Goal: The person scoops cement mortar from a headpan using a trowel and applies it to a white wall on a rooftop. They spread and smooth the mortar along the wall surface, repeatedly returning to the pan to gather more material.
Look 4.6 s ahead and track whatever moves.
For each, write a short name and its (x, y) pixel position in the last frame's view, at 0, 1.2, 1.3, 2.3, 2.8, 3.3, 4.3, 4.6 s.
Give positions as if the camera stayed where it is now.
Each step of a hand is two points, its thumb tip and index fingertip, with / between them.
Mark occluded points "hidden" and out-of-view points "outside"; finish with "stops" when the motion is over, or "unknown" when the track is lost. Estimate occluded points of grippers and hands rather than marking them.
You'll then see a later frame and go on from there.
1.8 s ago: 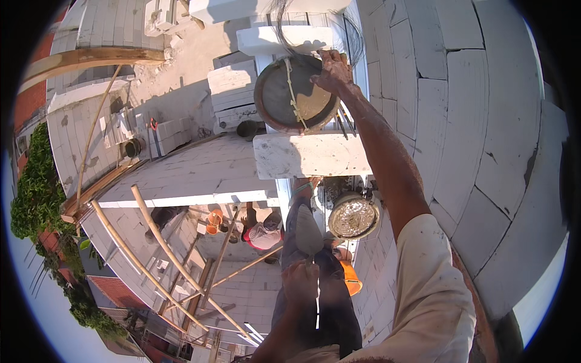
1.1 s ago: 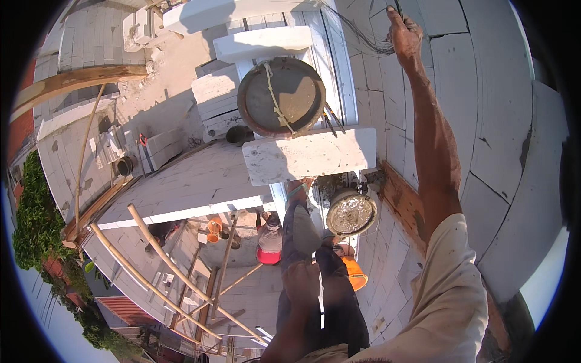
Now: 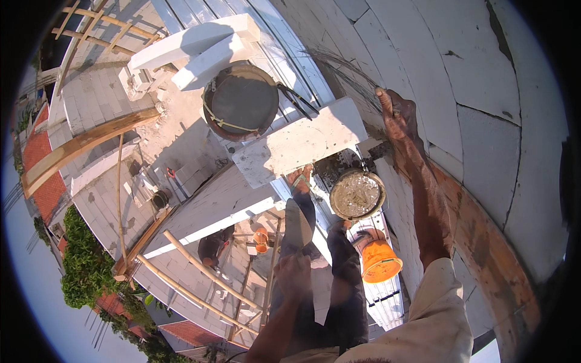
pointed masonry trowel: (296, 231) (291, 232) (295, 232) (299, 226) (356, 239) (371, 246) (312, 227) (288, 210)
coil of thin wire: (350, 80) (350, 279) (348, 267) hidden hidden hidden (356, 229) (356, 229)
left hand: (306, 259)/(300, 259) (296, 263)/(292, 266) (299, 263)/(294, 265) (304, 260)/(296, 257) (315, 282)/(309, 267) (283, 270)/(277, 252) (282, 251)/(274, 242) (261, 252)/(257, 231)
right hand: (378, 90)/(381, 94) (359, 283)/(353, 288) (353, 268)/(349, 269) (353, 236)/(352, 233) (331, 268)/(330, 269) (356, 273)/(356, 271) (330, 277)/(330, 272) (340, 245)/(341, 243)

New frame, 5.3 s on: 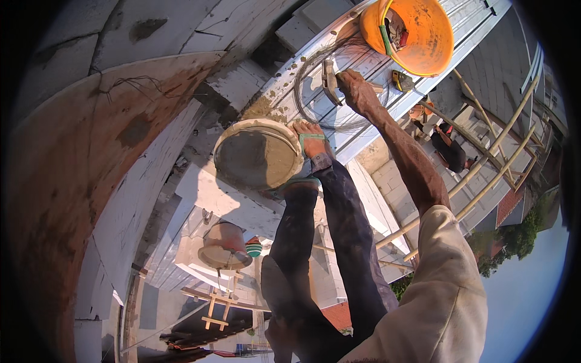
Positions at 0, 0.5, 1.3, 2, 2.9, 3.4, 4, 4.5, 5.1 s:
pointed masonry trowel: (275, 286) (275, 266) (279, 308) (281, 311) (271, 310) (291, 303) (214, 321) (236, 314) (209, 311)
wooden-handled claw hammer: (338, 83) (256, 253) hidden hidden hidden hidden hidden hidden hidden
left hand: (304, 321)/(282, 315) (302, 298)/(290, 294) (299, 308)/(309, 309) (294, 310)/(302, 311) (282, 309)/(290, 309) (296, 302)/(304, 302) (215, 322)/(222, 321) (234, 311)/(238, 312) (206, 309)/(209, 310)
right hand: (344, 86)/(339, 80) (282, 262)/(271, 238) (70, 344)/(62, 337) (207, 321)/(198, 307) (212, 262)/(197, 244) outside/(121, 361) (86, 338)/(75, 331) (89, 347)/(81, 340) (131, 335)/(131, 330)

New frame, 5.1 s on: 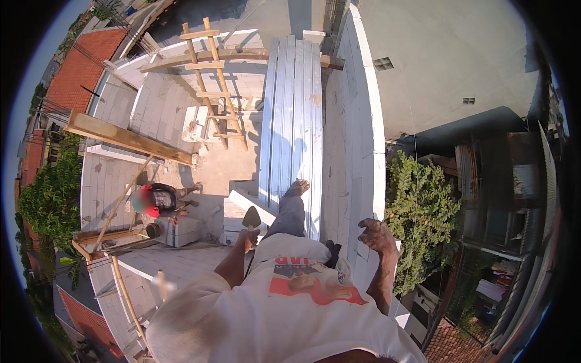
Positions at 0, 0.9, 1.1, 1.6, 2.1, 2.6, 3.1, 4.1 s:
pointed masonry trowel: (251, 220) (344, 138) (350, 139) (355, 164) (345, 141) (277, 132) (262, 121) hidden
left hand: (260, 231)/(257, 235) (333, 146)/(329, 137) (329, 137)/(332, 139) (289, 106)/(278, 121) (301, 61)/(293, 65) (327, 65)/(325, 61) (344, 96)/(348, 97) (331, 111)/(334, 112)
right hand: (361, 238)/(361, 226) (332, 141)/(324, 144) (339, 153)/(336, 153) (344, 177)/(345, 178) (321, 146)/(327, 151) (263, 115)/(261, 118) (270, 102)/(268, 102) (261, 50)/(262, 47)

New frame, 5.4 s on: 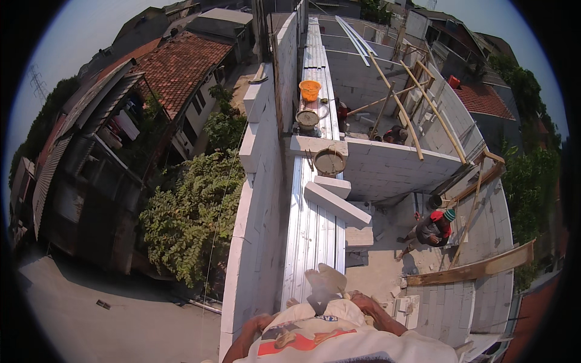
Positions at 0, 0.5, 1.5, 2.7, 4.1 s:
pointed masonry trowel: (332, 280) (321, 275) (341, 208) (329, 144) (325, 197)
dark mortar pan with rope handle: (329, 162) (329, 162) (329, 162) (325, 160) (313, 227)
left hand: (273, 317)/(267, 319) (275, 316)/(270, 321) (297, 279)/(292, 281) (337, 254)/(323, 273) (314, 267)/(293, 269)
right hand: (342, 305)/(346, 303) (343, 292)/(348, 289) (349, 225)/(354, 226) (327, 149)/(328, 152) (322, 211)/(323, 215)

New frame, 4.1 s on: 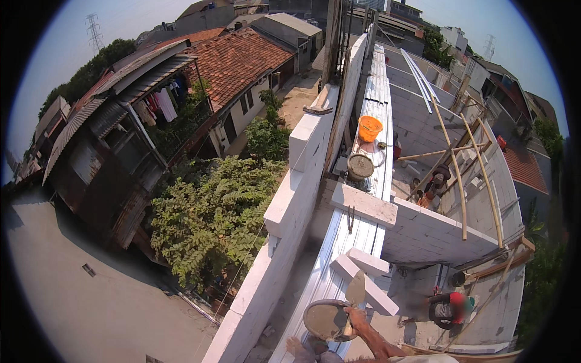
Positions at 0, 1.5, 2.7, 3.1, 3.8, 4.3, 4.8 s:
pointed masonry trowel: (355, 291) (272, 256) (274, 262) (273, 249) (344, 331) (347, 324) (331, 334)
left hand: outside/(288, 359) outside outside outside outside stops
right hand: (345, 309)/(345, 311) (282, 261)/(289, 259) (288, 261)/(294, 255) (283, 255)/(291, 254) (337, 337)/(336, 340) (342, 336)/(348, 331) (337, 343)/(339, 347)

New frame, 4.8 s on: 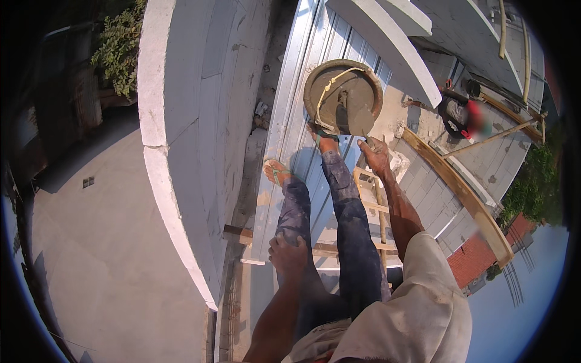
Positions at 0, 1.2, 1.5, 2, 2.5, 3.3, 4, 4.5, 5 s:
pointed masonry trowel: (350, 123) (165, 128) (348, 147) (349, 108) (291, 18) (201, 33) (368, 132) (355, 118) (231, 132)
right hand: (359, 141)/(363, 149) (211, 114)/(205, 106) (349, 173)/(352, 168) (355, 122)/(359, 126) (301, 74)/(292, 71) (242, 75)/(230, 53) (365, 154)/(372, 153) (358, 139)/(360, 146) (283, 149)/(270, 133)

